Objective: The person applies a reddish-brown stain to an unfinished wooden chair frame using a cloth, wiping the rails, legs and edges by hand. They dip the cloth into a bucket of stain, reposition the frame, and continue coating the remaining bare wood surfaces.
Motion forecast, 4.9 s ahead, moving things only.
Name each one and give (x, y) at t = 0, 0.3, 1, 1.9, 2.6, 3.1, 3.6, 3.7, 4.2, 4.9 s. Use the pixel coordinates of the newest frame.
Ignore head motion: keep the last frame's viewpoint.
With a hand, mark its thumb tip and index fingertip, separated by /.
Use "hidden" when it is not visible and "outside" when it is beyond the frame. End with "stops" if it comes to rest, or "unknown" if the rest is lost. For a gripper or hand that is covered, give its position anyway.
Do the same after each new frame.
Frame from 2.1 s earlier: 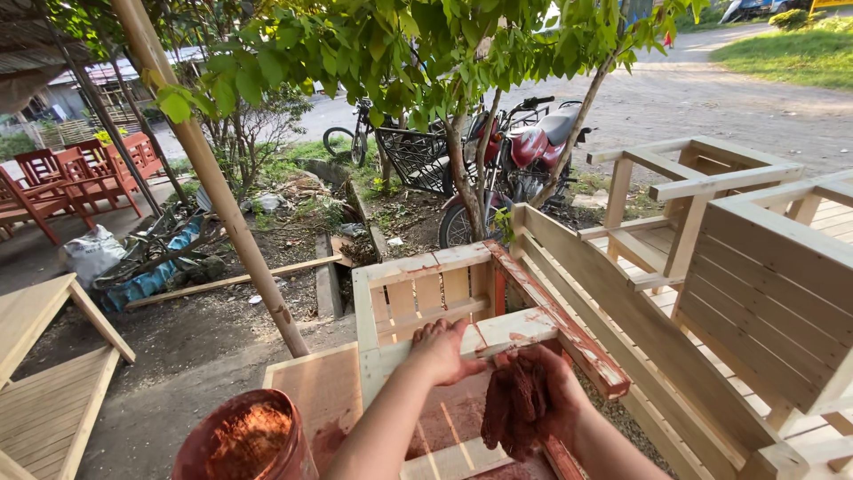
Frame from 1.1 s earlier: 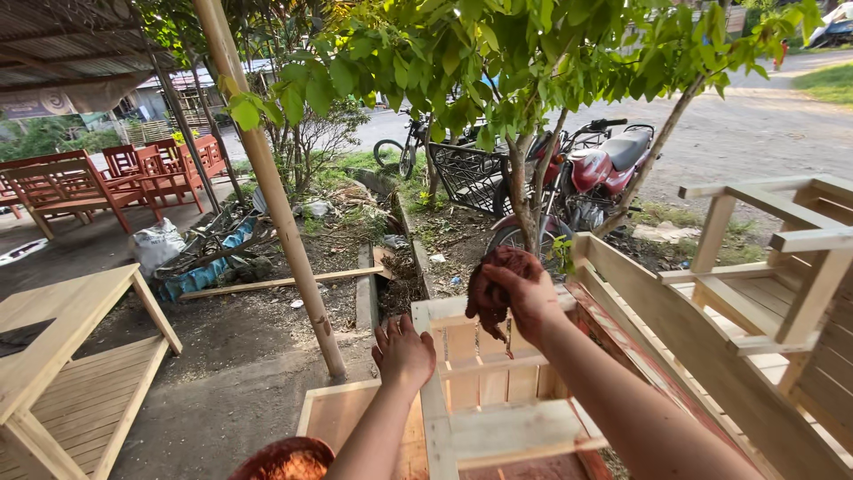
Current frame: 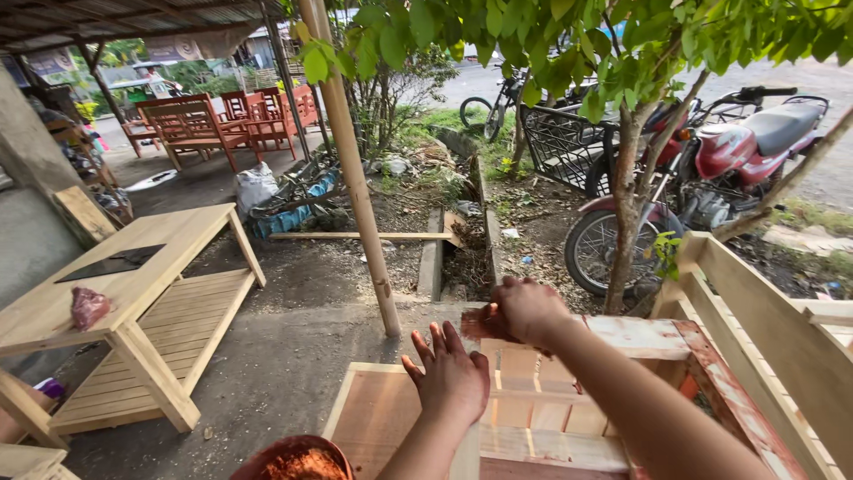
reddish-brown stained cloth: (488, 321) (617, 321) (572, 272) (693, 341) (466, 316) (479, 318) (552, 322) (582, 324) (664, 326) (560, 290)
left hand: (476, 355)/(442, 323) (474, 355)/(440, 322) (471, 357)/(442, 325) (471, 357)/(442, 331) (477, 362)/(435, 325) (478, 359)/(439, 325) (466, 360)/(431, 330) (466, 360)/(430, 331) (458, 362)/(422, 333) (467, 358)/(434, 333)
right hand: (493, 311)/(500, 302) (611, 310)/(624, 304) (575, 257)/(570, 242) (673, 332)/(689, 328) (454, 321)/(465, 308) (467, 319)/(478, 309) (541, 323)/(552, 313) (575, 322)/(585, 312) (657, 317)/(662, 312) (541, 270)/(541, 254)

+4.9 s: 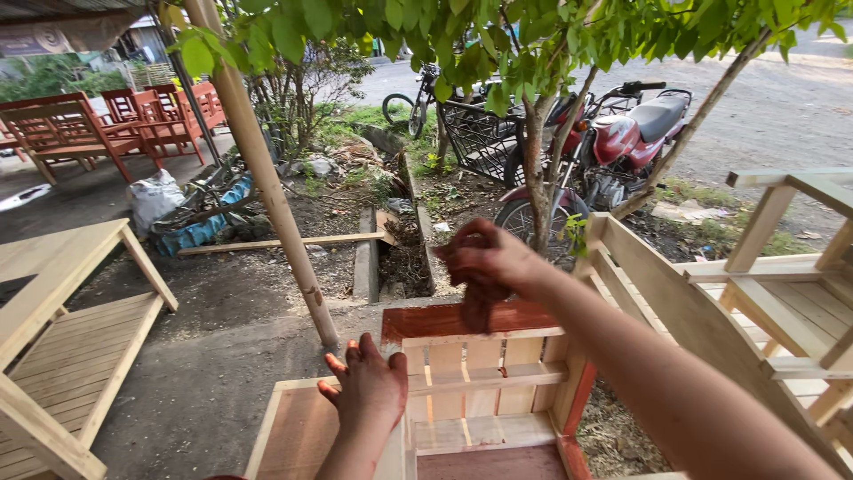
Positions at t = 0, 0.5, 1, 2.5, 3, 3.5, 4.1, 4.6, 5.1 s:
reddish-brown stained cloth: (475, 277) (392, 327) (558, 308) (391, 323) (412, 334) (565, 314) (593, 292) (581, 310) (574, 312)
left hand: (395, 356)/(360, 335) (399, 360)/(363, 339) (397, 359)/(365, 342) (391, 345)/(360, 330) (390, 343)/(353, 333) (384, 342)/(352, 333) (381, 345)/(351, 335) (371, 345)/(341, 340) (359, 346)/(329, 337)
right hand: (456, 260)/(455, 245) (393, 330)/(397, 312) (554, 311)/(555, 291) (380, 338)/(378, 312) (420, 345)/(411, 321) (576, 312)/(579, 300) (573, 285)/(571, 274) (563, 325)/(568, 327) (559, 321)/(569, 315)

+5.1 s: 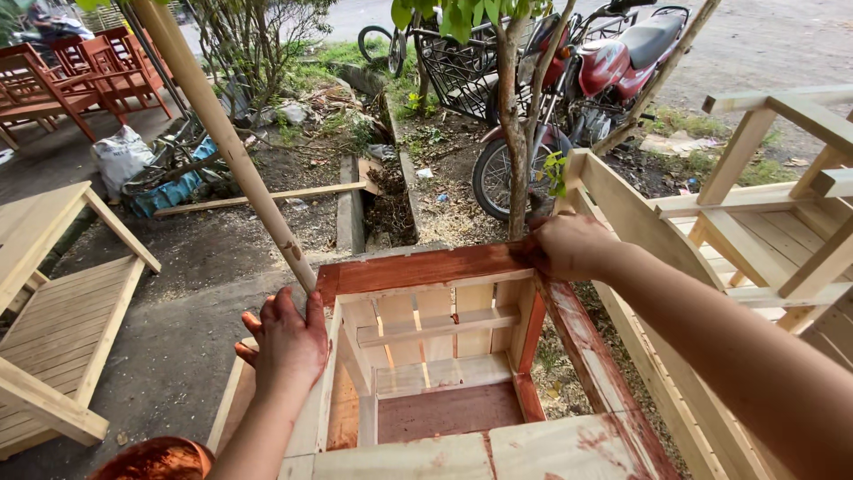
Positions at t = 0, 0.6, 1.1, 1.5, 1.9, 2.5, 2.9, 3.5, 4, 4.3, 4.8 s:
reddish-brown stained cloth: (534, 251) (498, 245) (492, 251) (369, 270) (402, 260) (536, 239) (344, 272) (474, 256) (551, 242) (414, 263) (446, 279)
left hand: (314, 297)/(286, 290) (317, 294)/(286, 287) (331, 290)/(307, 285) (326, 288)/(305, 280) (332, 288)/(307, 281) (330, 290)/(304, 282) (328, 294)/(302, 285) (323, 291)/(300, 287) (324, 290)/(302, 285) stops
right hand: (518, 260)/(530, 253) (479, 250)/(477, 239) (478, 253)/(494, 251) (353, 287)/(372, 282) (395, 274)/(411, 270) (521, 233)/(537, 235) (327, 283)/(322, 265) (468, 271)/(455, 262) (539, 246)/(535, 239) (410, 286)/(391, 279) (435, 309)/(426, 290)

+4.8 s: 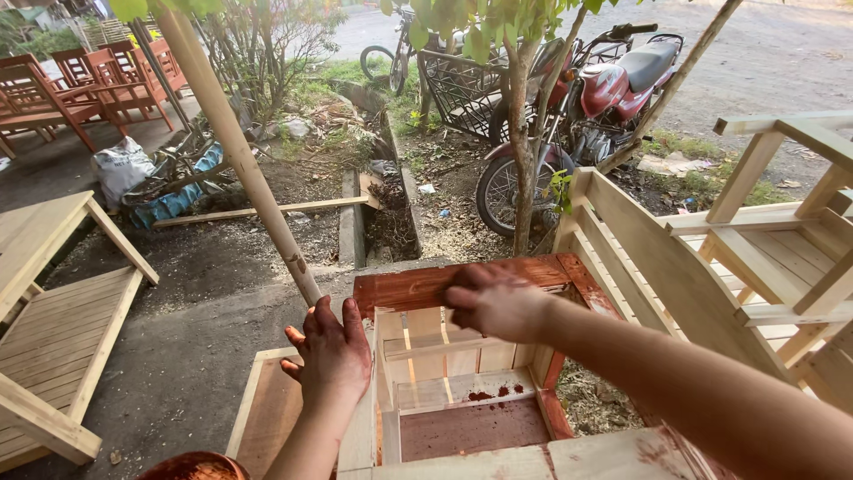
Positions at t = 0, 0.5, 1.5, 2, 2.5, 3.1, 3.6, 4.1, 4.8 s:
reddish-brown stained cloth: (467, 296) (582, 278) (423, 285) (404, 286) (385, 290) (534, 273) (541, 269) (489, 274) (448, 284)
left hand: (351, 306)/(323, 299) (351, 304)/(321, 297) (362, 300)/(335, 298) (363, 302)/(334, 298) (359, 302)/(331, 298) (346, 305)/(318, 302) (335, 309)/(311, 310) (339, 311)/(315, 309) (333, 317)/(310, 317)
right hand: (456, 326)/(446, 306) (552, 299)/(554, 289) (430, 320)/(412, 314) (407, 314)/(388, 311) (391, 311)/(374, 299) (531, 297)/(512, 276) (553, 287)/(528, 269) (496, 304)/(474, 294) (445, 321)/(425, 289)

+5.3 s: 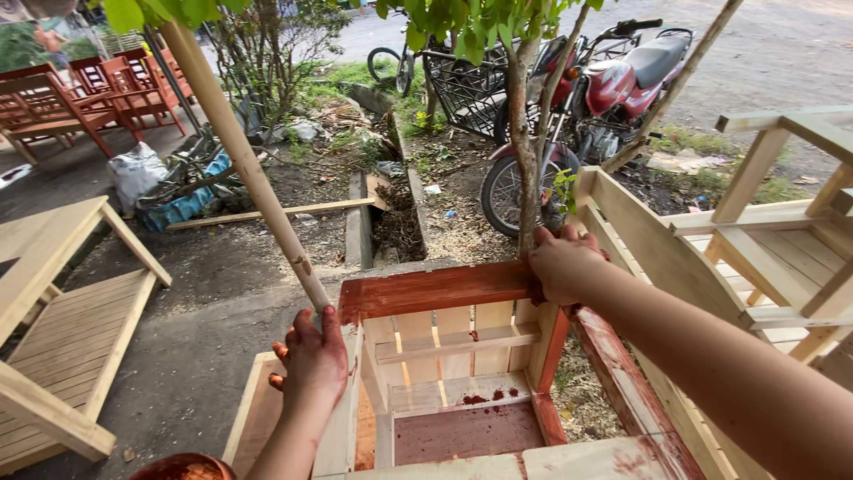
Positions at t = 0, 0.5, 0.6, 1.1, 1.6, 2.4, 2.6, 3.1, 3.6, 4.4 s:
reddish-brown stained cloth: (546, 271) (390, 275) (358, 288) (408, 294) (501, 276) (583, 249) (545, 259) (493, 274) (314, 296) (541, 260)
left hand: (330, 311)/(306, 311) (330, 314)/(308, 313) (326, 318)/(307, 313) (331, 322)/(306, 317) (326, 314)/(300, 313) (332, 310)/(304, 309) (332, 310)/(304, 309) (336, 313)/(314, 310) (312, 318)/(284, 308) (329, 310)/(291, 292)
right hand: (547, 297)/(536, 268) (356, 259)/(360, 247) (330, 278)/(330, 277) (393, 309)/(388, 296) (488, 286)/(474, 276) (537, 220)/(554, 225) (506, 238)/(537, 239) (477, 289)/(480, 264) (298, 301)/(293, 278) (536, 258)/(526, 245)

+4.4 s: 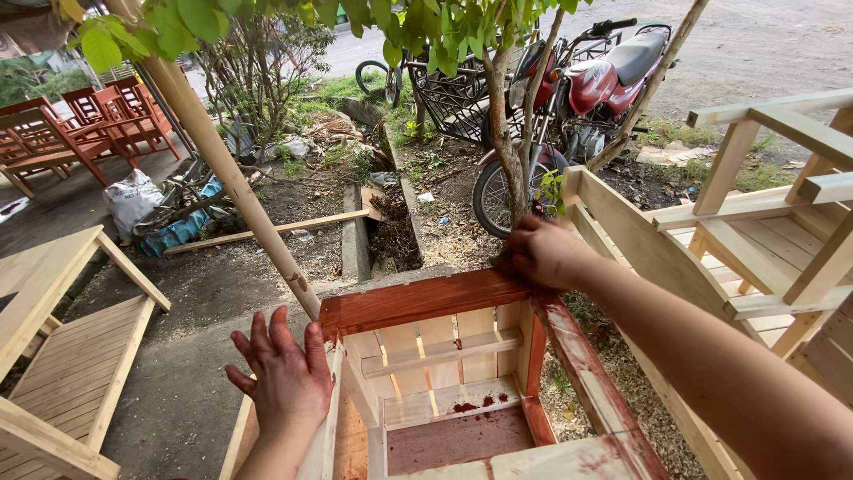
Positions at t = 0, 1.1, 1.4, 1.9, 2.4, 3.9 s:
reddish-brown stained cloth: (522, 261) (576, 332) (647, 423) outside (634, 464) (505, 241)
left hand: (314, 324)/(277, 308) (481, 361)/(434, 321) (485, 348)/(439, 309) (472, 341)/(423, 305) (449, 343)/(406, 320) (447, 376)/(398, 350)
right hand: (517, 260)/(508, 247) (562, 338)/(556, 326) (632, 434)/(614, 411) outside (607, 437)/(597, 383) (500, 240)/(499, 227)

